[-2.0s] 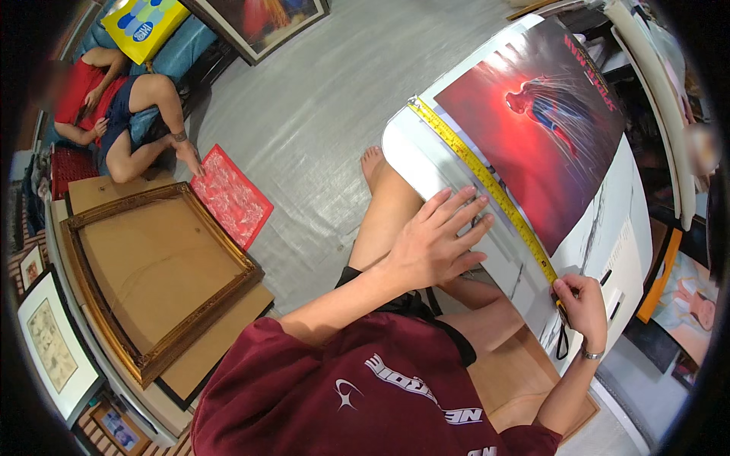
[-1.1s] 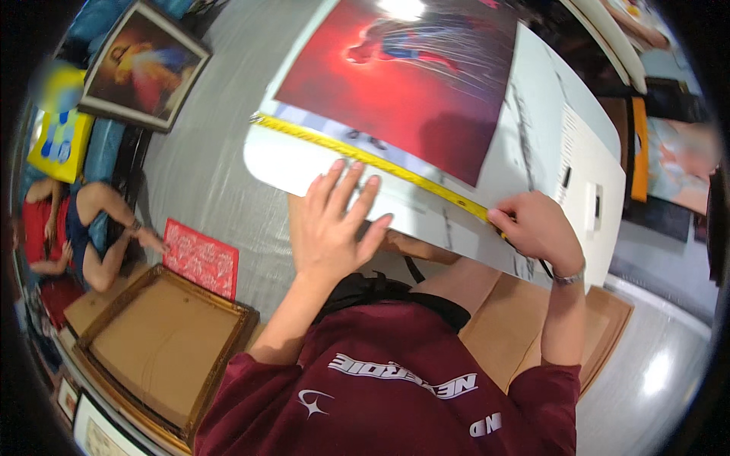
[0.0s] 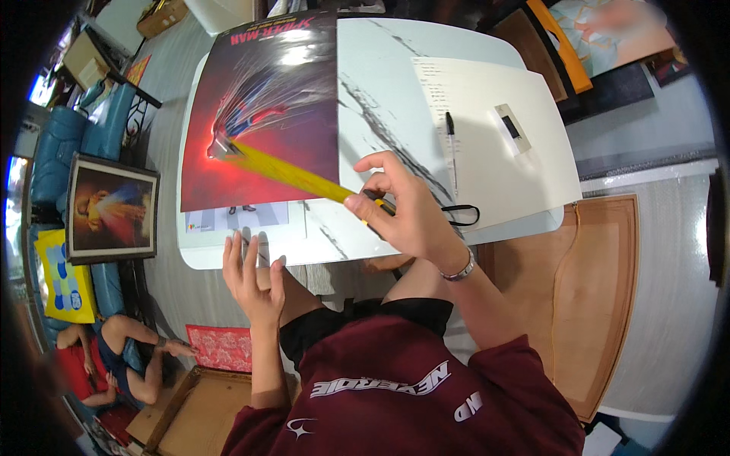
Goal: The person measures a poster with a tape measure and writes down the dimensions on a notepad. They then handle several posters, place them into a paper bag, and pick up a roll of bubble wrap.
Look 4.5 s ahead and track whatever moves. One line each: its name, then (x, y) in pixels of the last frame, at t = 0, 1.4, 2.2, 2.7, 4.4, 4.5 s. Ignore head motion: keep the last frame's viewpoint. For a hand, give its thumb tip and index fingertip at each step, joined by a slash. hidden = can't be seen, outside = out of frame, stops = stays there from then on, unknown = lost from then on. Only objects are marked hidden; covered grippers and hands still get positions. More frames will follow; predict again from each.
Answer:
yellow and black tape measure: (382, 212) (389, 120) stops
pen with black cap: (453, 153) (497, 150) stops
left hand: (276, 260)/(255, 238) (449, 253)/(462, 208) (438, 244)/(462, 206) stops
right hand: (353, 204)/(363, 174) (465, 143)/(463, 139) (469, 156)/(466, 161) (473, 154)/(468, 162) stops

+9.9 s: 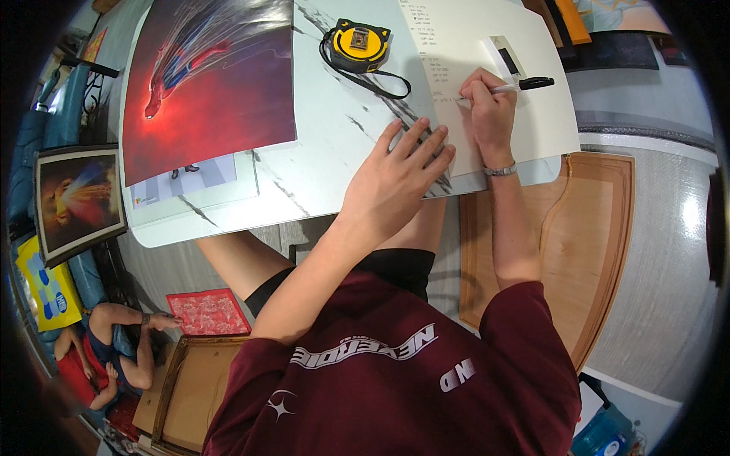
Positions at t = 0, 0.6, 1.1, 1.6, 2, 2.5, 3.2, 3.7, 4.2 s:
pen with black cap: (504, 88) (506, 89) (507, 89) (508, 89) (521, 93) (521, 90) (500, 91) stops
right hand: (472, 86)/(465, 95) (474, 83)/(466, 93) (476, 82)/(469, 93) (477, 83)/(468, 94) (489, 81)/(480, 87) (486, 77)/(480, 83) (466, 93)/(462, 101) (463, 90)/(456, 101) (464, 91)/(456, 100)

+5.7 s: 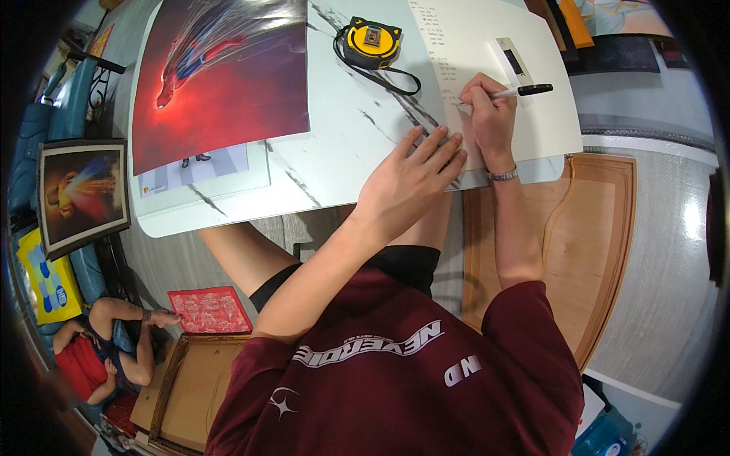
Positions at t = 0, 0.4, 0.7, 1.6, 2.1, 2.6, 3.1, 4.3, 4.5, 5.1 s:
pen with black cap: (504, 95) (505, 94) (506, 93) (508, 94) (510, 96) (509, 96) (511, 95) (513, 97) (517, 97) (523, 108)
right hand: (474, 91)/(467, 101) (473, 90)/(467, 100) (475, 89)/(469, 99) (477, 89)/(471, 99) (480, 89)/(474, 99) (480, 89)/(474, 99) (483, 88)/(477, 99) (487, 79)/(486, 74) (490, 79)/(487, 73) (492, 92)/(491, 102)

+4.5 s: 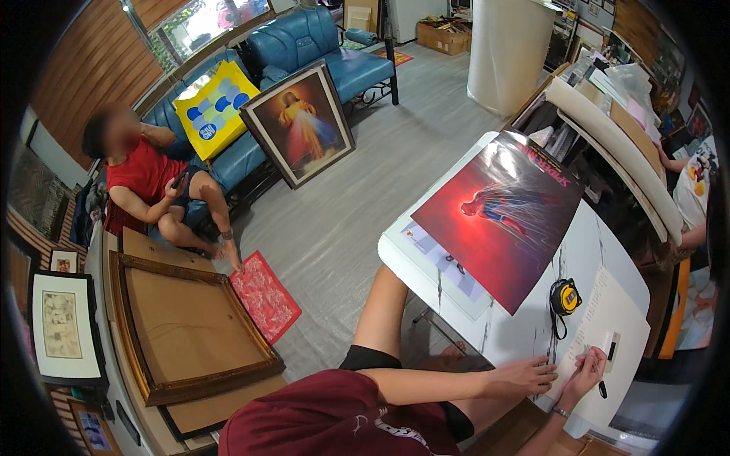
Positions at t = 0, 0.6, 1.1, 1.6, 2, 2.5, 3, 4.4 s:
left hand: (533, 391)/(545, 385) (530, 392)/(543, 384) (525, 389)/(544, 382) (525, 388)/(543, 382) (525, 388)/(544, 381) (524, 386)/(545, 382) (525, 387)/(543, 380) (561, 368)/(582, 361)
right hand: (592, 352)/(594, 347) (588, 361)/(583, 366) (574, 358)/(570, 361) (575, 357)/(568, 361) (574, 357)/(568, 361) (573, 359)/(566, 362) (574, 358)/(568, 361) (576, 354)/(571, 358)

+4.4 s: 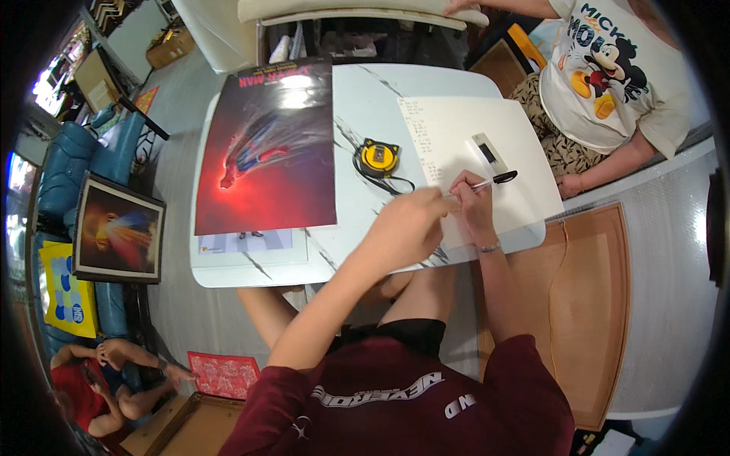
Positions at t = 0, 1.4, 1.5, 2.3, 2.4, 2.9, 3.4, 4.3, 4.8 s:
pen with black cap: (481, 185) (483, 195) (483, 195) (483, 193) (482, 193) (486, 192) (488, 192) (487, 191) (502, 194)
left hand: (438, 222)/(456, 197) (439, 274)/(452, 246) stops
right hand: (459, 187)/(456, 195) (459, 196)/(455, 203) (459, 196)/(455, 204) (461, 194)/(457, 202) (460, 193)/(457, 201) (462, 191)/(460, 200) (465, 193)/(461, 200) (464, 192)/(460, 201) (475, 191)/(470, 198)

